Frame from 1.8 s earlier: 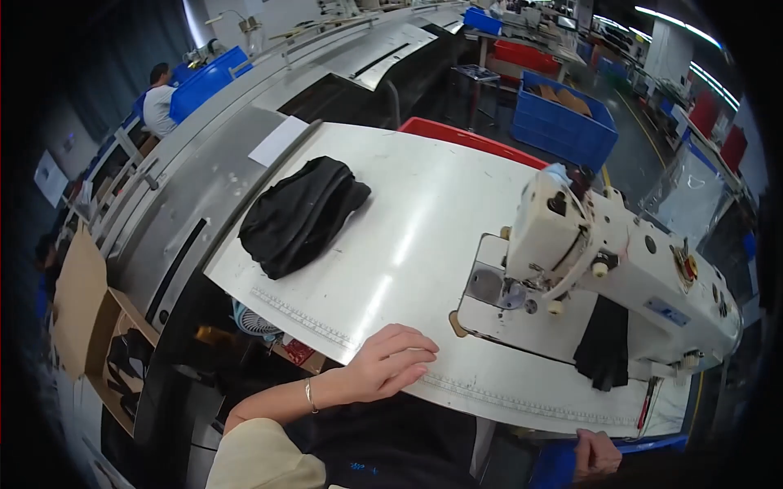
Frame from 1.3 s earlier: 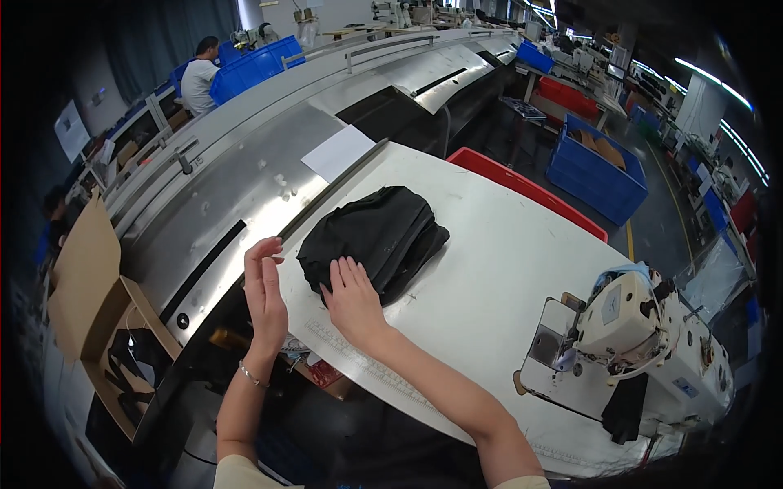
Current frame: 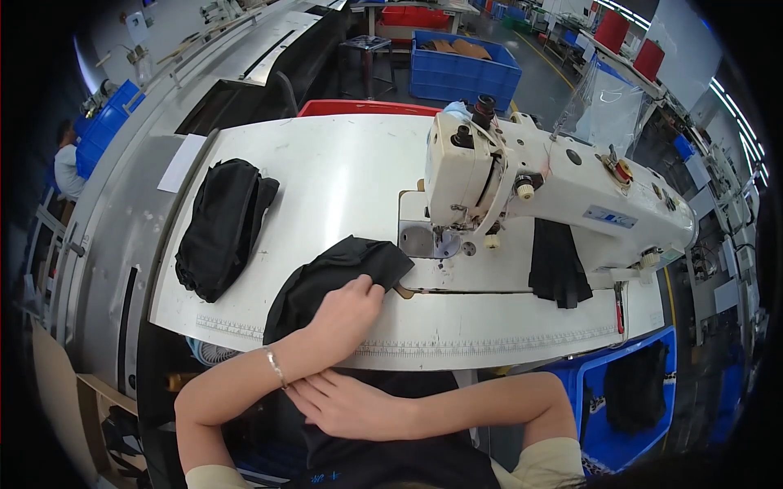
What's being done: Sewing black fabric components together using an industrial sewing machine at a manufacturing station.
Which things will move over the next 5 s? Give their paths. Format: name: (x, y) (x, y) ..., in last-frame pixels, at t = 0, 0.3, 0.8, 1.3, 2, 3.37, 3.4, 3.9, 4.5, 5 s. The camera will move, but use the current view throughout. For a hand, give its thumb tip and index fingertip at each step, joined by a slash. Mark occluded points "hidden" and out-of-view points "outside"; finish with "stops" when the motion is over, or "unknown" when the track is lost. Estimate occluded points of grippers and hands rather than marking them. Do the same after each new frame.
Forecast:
black fabric pouch lining with white label: (321, 284) (327, 296) (385, 301) (392, 270) (379, 279) (384, 259) stops
black zipper strip: hidden hidden hidden hidden hidden (529, 365) (525, 366) (425, 366) (424, 377) (427, 405)
left hand: (370, 309)/(367, 295) (333, 276)/(336, 264) (412, 248)/(406, 238) (415, 221)/(425, 206) (369, 245)/(374, 226) (541, 336)/(524, 333) (519, 373)/(504, 367) (419, 378)/(420, 356) (235, 348)/(231, 346) (410, 369)/(424, 382)
right hand: (319, 403)/(295, 377) (368, 338)/(346, 313) (427, 370)/(404, 346) (410, 315)/(395, 291) (430, 340)/(425, 323) (554, 376)/(546, 350) (541, 374)/(533, 348) (432, 371)/(429, 351) (599, 374)/(589, 372) (424, 424)/(415, 404)

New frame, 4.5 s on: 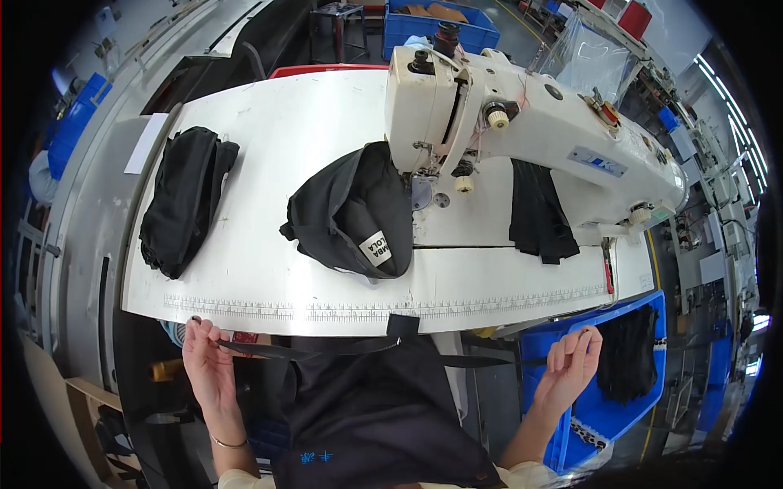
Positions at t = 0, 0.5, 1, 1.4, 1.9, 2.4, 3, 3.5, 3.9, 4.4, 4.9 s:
black fabric pouch lining with white label: (350, 213) (350, 213) (337, 189) (292, 202) (261, 200) (265, 194) (265, 198) (264, 201) (284, 206) (288, 191) (310, 192)
black zipper strip: (398, 342) (402, 374) (416, 263) (411, 283) (400, 310) (404, 313) (409, 301) (410, 284) (407, 281) (407, 284) (410, 268)
left hand: (202, 325)/(198, 323) (376, 332)/(395, 348) (376, 244)/(382, 224) (389, 246)/(391, 230) (364, 265)/(378, 252) (374, 263)/(388, 244) (376, 260)/(391, 242) (366, 269)/(384, 257) (376, 261)/(393, 244) (376, 248)/(390, 232) (379, 252)/(396, 229)
right hand: (592, 337)/(582, 335) (402, 396)/(390, 374) (434, 255)/(417, 223) (424, 270)/(416, 256) (395, 291)/(394, 274) (402, 287)/(402, 272) (411, 277)/(411, 256) (416, 261)/(408, 241) (404, 283)/(387, 252) (417, 268)/(407, 247) (438, 241)/(435, 232)

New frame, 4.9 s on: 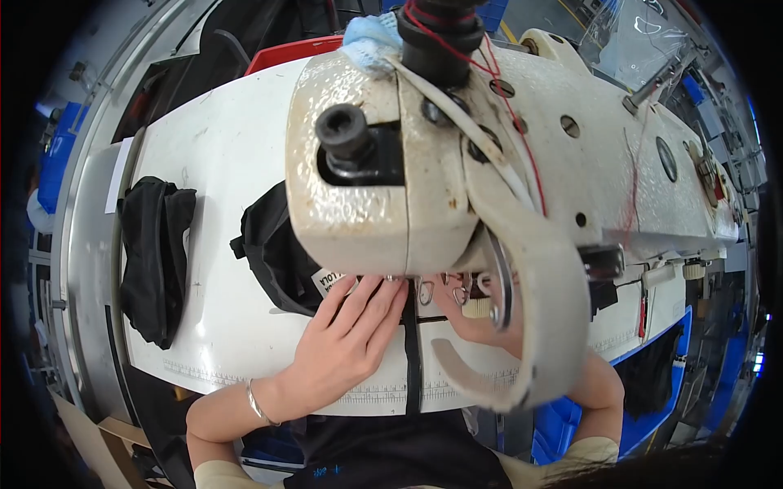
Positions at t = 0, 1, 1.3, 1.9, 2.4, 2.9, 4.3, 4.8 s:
black fabric pouch lining with white label: (279, 254) (291, 320) (282, 326) (275, 248) (339, 317) (318, 286) (350, 314) (350, 311)
black zipper strip: (412, 345) (409, 363) (404, 361) (405, 335) (417, 354) (409, 330) (412, 347) (412, 343)
left hand: (373, 328)/(393, 298) (381, 355)/(394, 330) (379, 342)/(390, 323) (366, 311)/(374, 290) (386, 415)/(378, 411) (243, 266)/(261, 260) (383, 412)/(398, 394) (382, 407)/(398, 391)
right hand: (450, 299)/(446, 289) (431, 355)/(425, 339) (421, 353)/(418, 342) (429, 345)/(410, 332) (413, 435)/(404, 391) (428, 419)/(415, 406) (425, 436)/(418, 413) (425, 435)/(418, 412)

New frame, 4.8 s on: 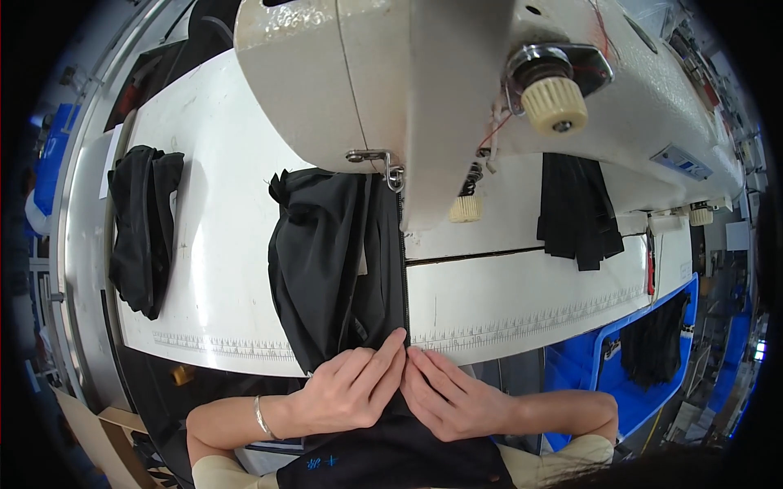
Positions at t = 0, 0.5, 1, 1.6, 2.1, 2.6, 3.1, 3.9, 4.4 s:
black fabric pouch lining with white label: (338, 264) (311, 281) hidden hidden hidden hidden (291, 192) (218, 271) (224, 245)
black zipper strip: (405, 297) (403, 291) (400, 284) (403, 283) (405, 282) (455, 325) (375, 281) (348, 335) (365, 293)
left hand: (375, 369)/(391, 350) (371, 313)/(386, 280) (353, 273)/(370, 246) (364, 252)/(385, 232) (358, 275)/(383, 249) (352, 257)/(371, 236) (341, 281)/(338, 253) (347, 283)/(316, 200) (334, 225)/(339, 207)
right hand: (423, 401)/(414, 375) (418, 346)/(407, 315) (411, 297)/(403, 272) (398, 291)/(390, 264) (424, 303)/(418, 274) (416, 280)/(406, 255) (415, 322)/(380, 299) (351, 264)/(339, 270) (403, 299)/(375, 282)

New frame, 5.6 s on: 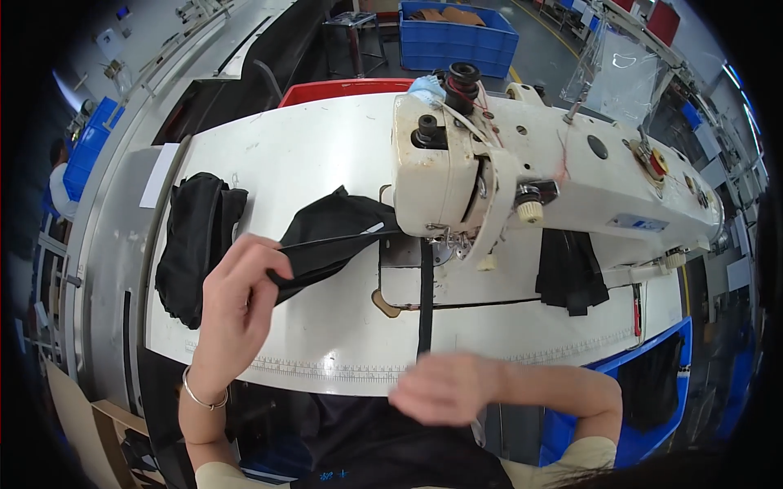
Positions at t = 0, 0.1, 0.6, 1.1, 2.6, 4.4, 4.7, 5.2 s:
black fabric pouch lining with white label: (328, 238) (337, 242) (337, 239) (363, 274) (273, 290) (295, 291) (295, 275) (304, 252)
black zipper strip: (426, 306) (426, 306) (426, 306) (426, 306) (417, 351) (422, 345) (421, 348) (415, 331)
left hand: (261, 278)/(276, 266) (288, 284)/(309, 276) (283, 297)/(310, 282) (351, 267)/(348, 231) (377, 312)/(392, 298) (397, 316)/(410, 297) (392, 309)/(417, 289) (390, 303)/(409, 285)
right hand: (408, 400)/(395, 387) (375, 305)/(370, 285) (369, 269)/(368, 253) (382, 300)/(376, 288) (423, 320)/(427, 309) (430, 326)/(429, 319) (439, 319)/(435, 301) (458, 283)/(426, 276)

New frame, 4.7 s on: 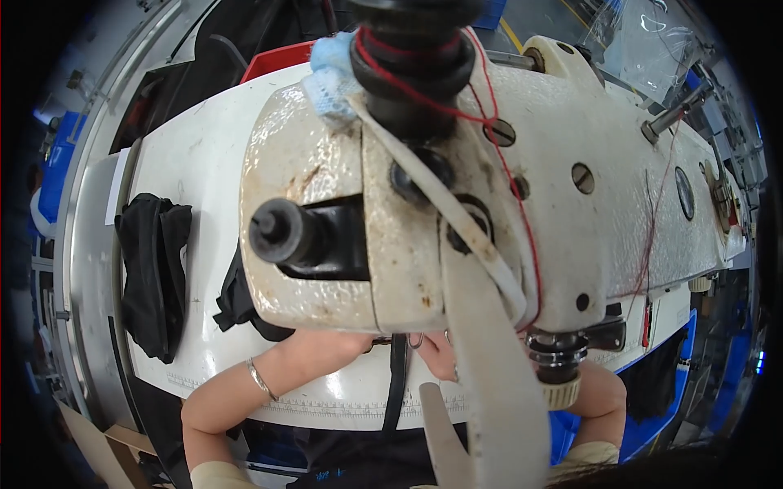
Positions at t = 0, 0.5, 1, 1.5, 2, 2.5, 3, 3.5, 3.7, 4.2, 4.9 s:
black fabric pouch lining with white label: (245, 306) (244, 287) (252, 281) (267, 269) (261, 279) (264, 295) (243, 309) (265, 343) (262, 331) (331, 335) (312, 310)
black zipper strip: (396, 379) (385, 375) (390, 373) (398, 366) (387, 357) (367, 365) (393, 371) (392, 379) (394, 370) (401, 336) (405, 332)
left hand: (361, 328)/(388, 305) (356, 328)/(377, 306) (366, 320)/(377, 305) (373, 307)/(388, 292) (364, 323)/(369, 300) (354, 331)/(379, 301) (346, 322)/(368, 306) (371, 348)/(385, 331) (376, 338)/(390, 323) (361, 434)/(364, 428) (266, 384)/(292, 359)
right hand: (416, 334)/(411, 316) (435, 306)/(394, 303) (419, 328)/(412, 309) (446, 316)/(429, 302) (434, 314)/(412, 294) (409, 337)/(399, 325) (430, 354)/(419, 341) (414, 353)/(410, 337) (420, 341)/(408, 325) (427, 412)/(408, 399) (433, 407)/(422, 401)

